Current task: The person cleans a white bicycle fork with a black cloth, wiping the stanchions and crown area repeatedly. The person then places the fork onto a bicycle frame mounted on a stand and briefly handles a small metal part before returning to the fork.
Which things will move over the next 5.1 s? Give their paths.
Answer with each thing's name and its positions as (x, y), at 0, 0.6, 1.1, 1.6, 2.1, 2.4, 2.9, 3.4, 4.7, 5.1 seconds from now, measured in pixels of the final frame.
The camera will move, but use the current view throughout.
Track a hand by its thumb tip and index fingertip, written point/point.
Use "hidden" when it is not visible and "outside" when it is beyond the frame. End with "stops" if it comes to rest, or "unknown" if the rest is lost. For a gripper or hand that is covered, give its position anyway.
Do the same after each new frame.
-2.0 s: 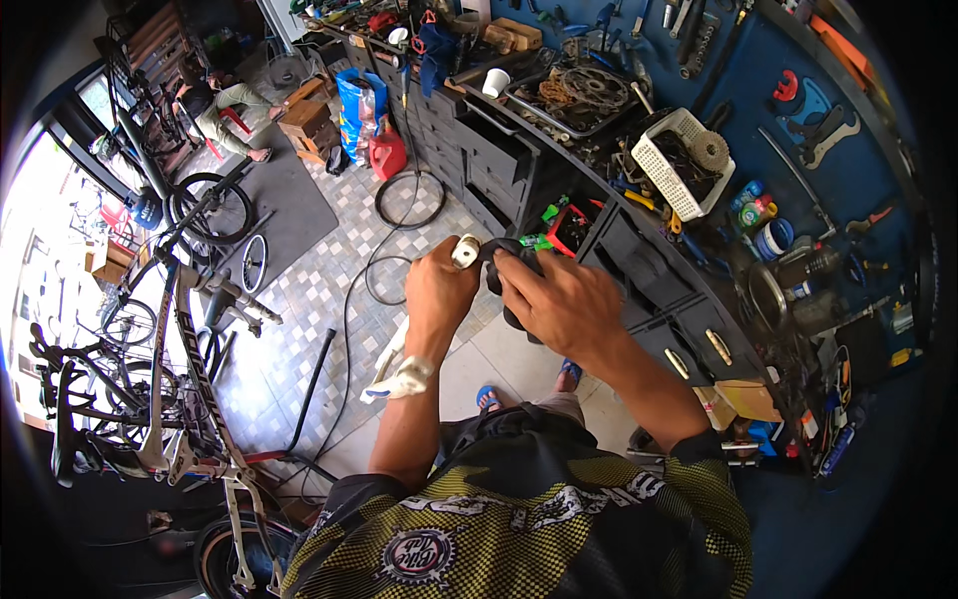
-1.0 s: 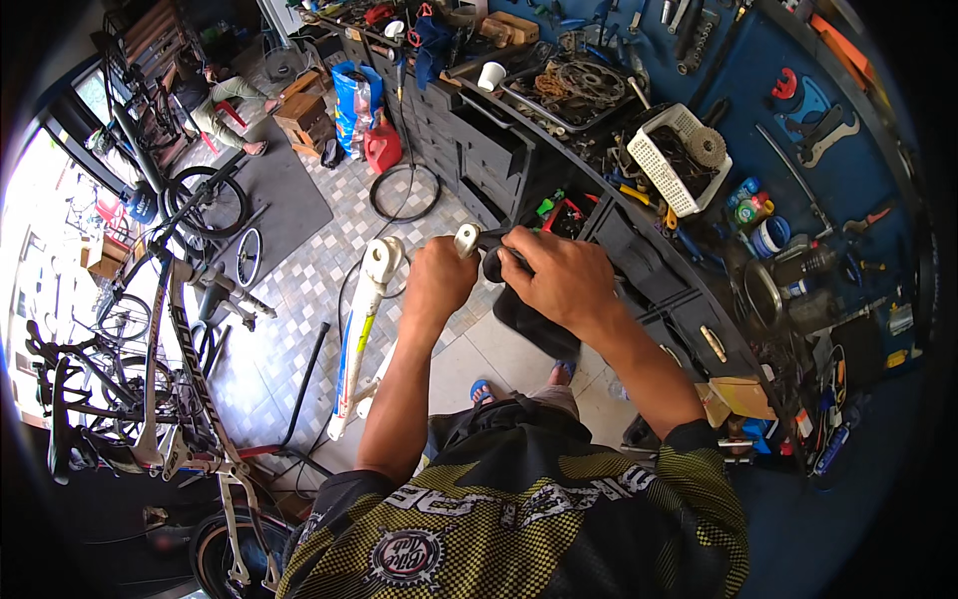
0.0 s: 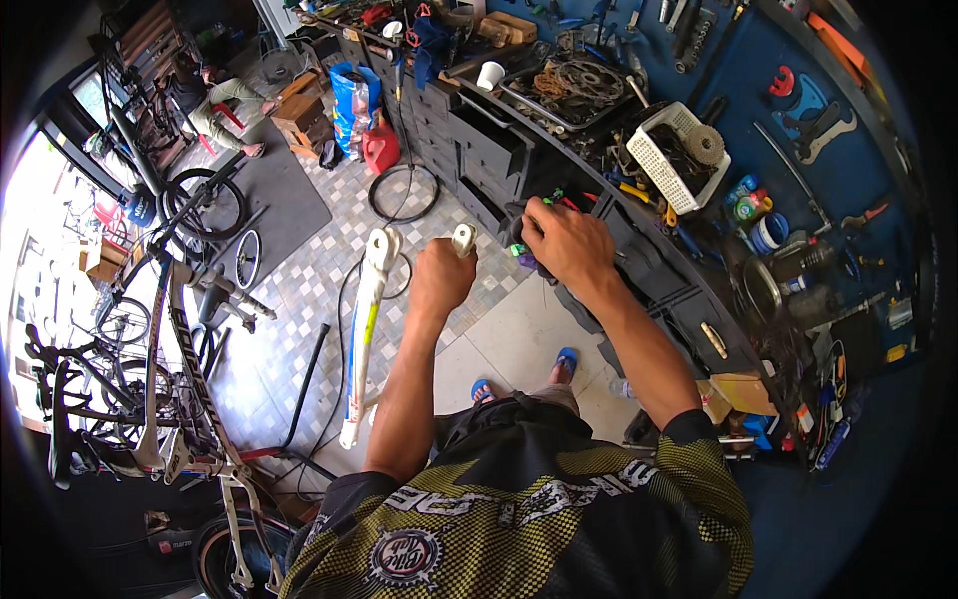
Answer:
white bicycle fork: (368, 311) (380, 352) (370, 324) (379, 331) (369, 363) (359, 333) (381, 378) (373, 363) (359, 244) (422, 218)
black cloth: (521, 232) (558, 213) (547, 299) (516, 298) (569, 235) (541, 296) (531, 308) (530, 310) (575, 296) (551, 300)
left hand: (473, 251)/(459, 262) (480, 271)/(466, 272) (471, 244)/(453, 261) (482, 257)/(472, 251) (476, 271)/(462, 286) (488, 277)/(471, 284) (500, 312)/(480, 296) (504, 314)/(468, 305) (452, 271)/(430, 272) (305, 213)/(361, 230)
right hand: (521, 223)/(531, 218) (544, 210)/(553, 205) (541, 252)/(545, 240) (513, 275)/(524, 269) (580, 223)/(587, 217) (532, 283)/(543, 274) (521, 304)/(530, 292) (526, 298)/(535, 287) (569, 269)/(579, 264) (550, 274)/(557, 265)

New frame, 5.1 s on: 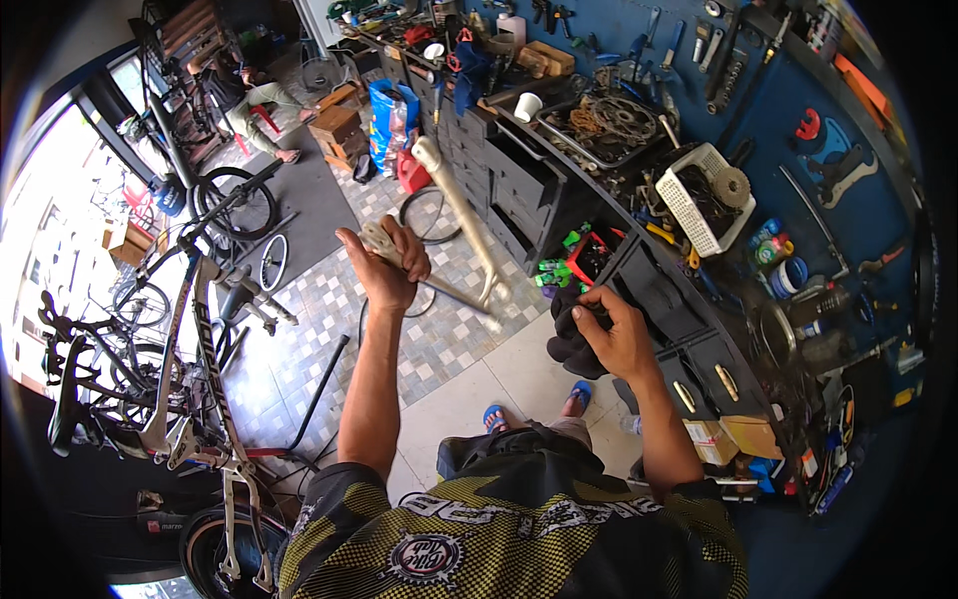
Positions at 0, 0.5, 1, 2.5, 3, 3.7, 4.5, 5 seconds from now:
white bicycle fork: (457, 247) (494, 262) (409, 234) (446, 242) (477, 245) (440, 234) (441, 248) (374, 288)
black cloth: (573, 335) (452, 381) (456, 391) (463, 411) (463, 425) (478, 421) (477, 419) (459, 407)
left hand: (345, 231)/(397, 253) (359, 348)/(430, 342) (408, 348)/(432, 320) (417, 416)/(443, 352) (432, 422)/(450, 365) (465, 406)/(450, 367) (471, 416)/(450, 362) (458, 370)/(435, 346)
right hand: (574, 311)/(582, 303) (458, 374)/(455, 352) (466, 380)/(470, 371) (456, 398)/(456, 384) (464, 416)/(460, 401) (465, 405)/(471, 392) (476, 391)/(486, 376) (460, 362)/(472, 363)

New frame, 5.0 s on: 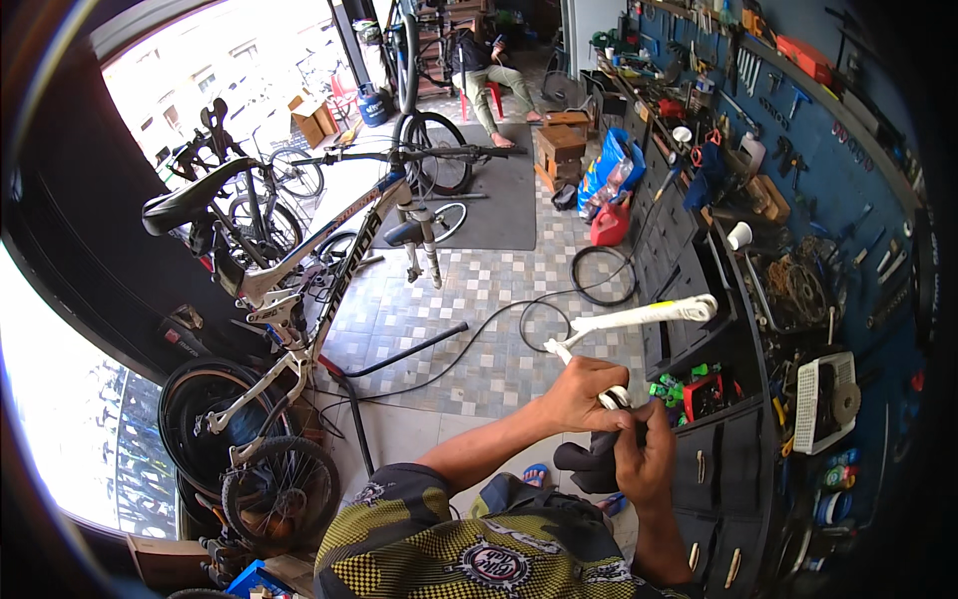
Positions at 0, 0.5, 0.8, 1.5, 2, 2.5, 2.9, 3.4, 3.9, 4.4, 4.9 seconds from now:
white bicycle fork: (599, 323) (602, 332) (646, 326) (585, 329) (568, 322) (602, 340) (590, 336) (618, 350) (646, 407) (641, 379) (617, 335)
black cloth: (594, 457) (603, 454) (636, 447) (682, 394) (677, 395) (694, 407) (688, 391) (663, 416) (681, 430) (714, 424) (714, 388)
left hand: (628, 429)/(606, 398) (632, 412)/(603, 388) (614, 386)/(595, 375) (660, 366)/(659, 341) (658, 368)/(659, 335) (670, 344)/(660, 329) (669, 379)/(669, 348) (690, 341)/(673, 324) (665, 343)/(650, 295) (695, 347)/(679, 353) (696, 382)/(691, 376)
right hand: (623, 423)/(629, 429) (625, 416)/(634, 417) (644, 431)/(654, 428) (689, 399)/(700, 393) (677, 379)/(688, 381) (698, 413)/(710, 411) (690, 397)/(702, 397) (637, 417)/(683, 395) (672, 424)/(690, 402) (728, 402)/(737, 395) (710, 400)/(718, 392)

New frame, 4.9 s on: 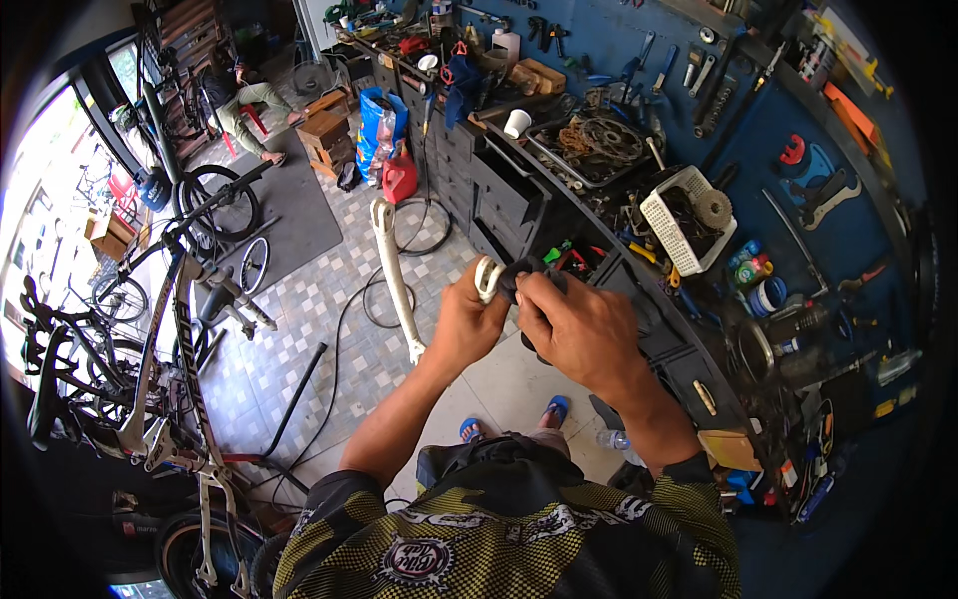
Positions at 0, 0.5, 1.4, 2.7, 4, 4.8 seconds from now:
white bicycle fork: (401, 292) (387, 307) (378, 293) (427, 292) (424, 305) (421, 297)
black cloth: (524, 288) (532, 346) (530, 346) (540, 336) (549, 352) (561, 360)
left hand: (512, 287)/(502, 285) (457, 246)/(447, 267) (501, 294)/(488, 290) (550, 396)/(515, 340) (547, 377)/(512, 348) (554, 375)/(516, 344)
right hand: (527, 301)/(532, 288) (533, 333)/(542, 327) (520, 312)/(531, 301) (536, 357)/(548, 343) (533, 368)/(551, 352) (542, 374)/(562, 357)

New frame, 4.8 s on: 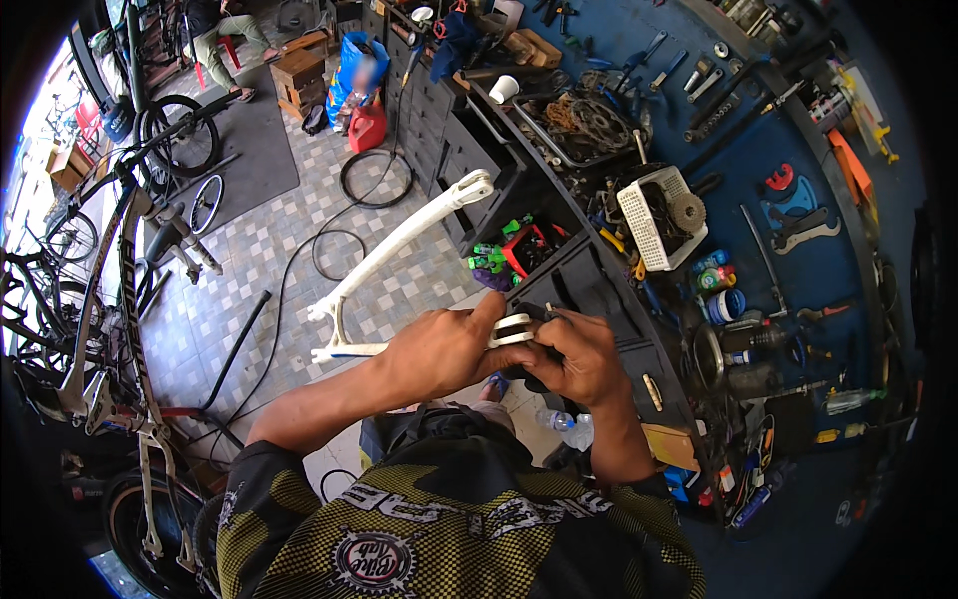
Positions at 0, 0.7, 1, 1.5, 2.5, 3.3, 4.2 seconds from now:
white bicycle fork: (389, 255) (362, 236) (380, 251) (409, 268) (419, 271) (416, 272) (455, 238)
black cloth: (536, 341) (555, 344) (532, 347) (518, 356) (515, 347) (516, 344) (537, 356)
left hand: (528, 358)/(488, 318) (515, 355)/(471, 311) (520, 362)/(479, 310) (528, 358)/(490, 319) (524, 332)/(492, 303) (517, 322)/(488, 294) (520, 355)/(490, 316)
right hand: (514, 355)/(538, 338) (566, 348)/(565, 316) (547, 341)/(554, 318) (523, 346)/(537, 331) (513, 329)/(530, 320) (515, 319)/(527, 308) (543, 344)/(554, 328)

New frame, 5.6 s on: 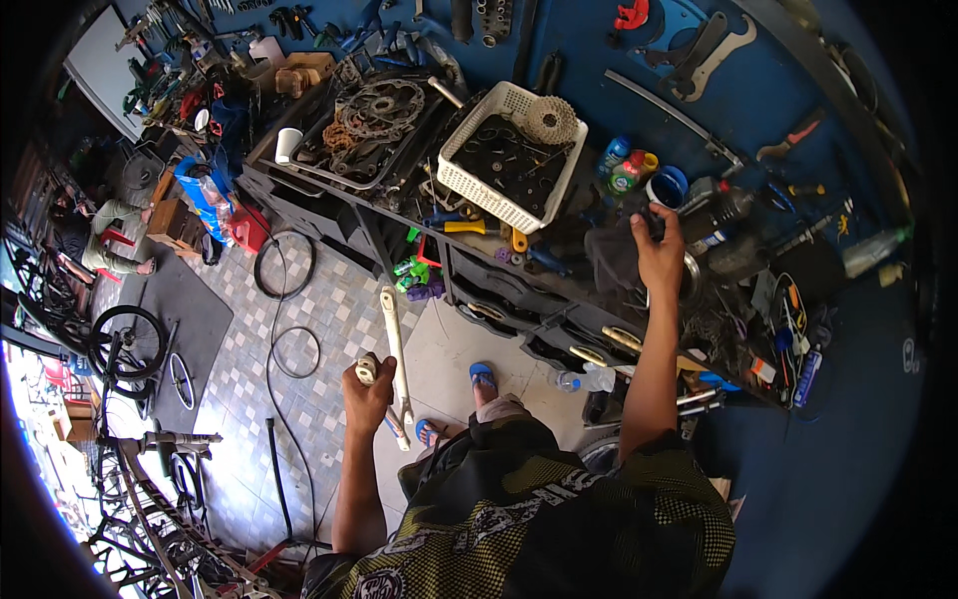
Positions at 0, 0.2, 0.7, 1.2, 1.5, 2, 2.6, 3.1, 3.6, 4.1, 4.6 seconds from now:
white bicycle fork: (394, 367) (415, 336) (439, 295) (427, 292) (431, 286) (441, 284) (430, 284) (346, 292) (273, 419) (281, 545) outside
black cloth: (617, 255) (591, 208) hidden hidden hidden hidden hidden hidden hidden hidden hidden
left hand: (392, 360)/(382, 383) (400, 328)/(389, 352) (383, 271)/(360, 284) (341, 240)/(328, 256) (346, 231)/(335, 247) (416, 235)/(399, 251) (410, 237)/(394, 252) (271, 291)/(269, 289) (262, 502)/(267, 460) (268, 567)/(271, 551) outside
right hand: (634, 215)/(650, 205) (597, 199)/(617, 187) (549, 225)/(557, 196) (452, 299)/(449, 305) (451, 290)/(452, 304) (444, 301)/(448, 313) (434, 304)/(436, 315) (402, 299)/(398, 291) (313, 395)/(293, 393) (290, 520)/(276, 518) (302, 595)/outside

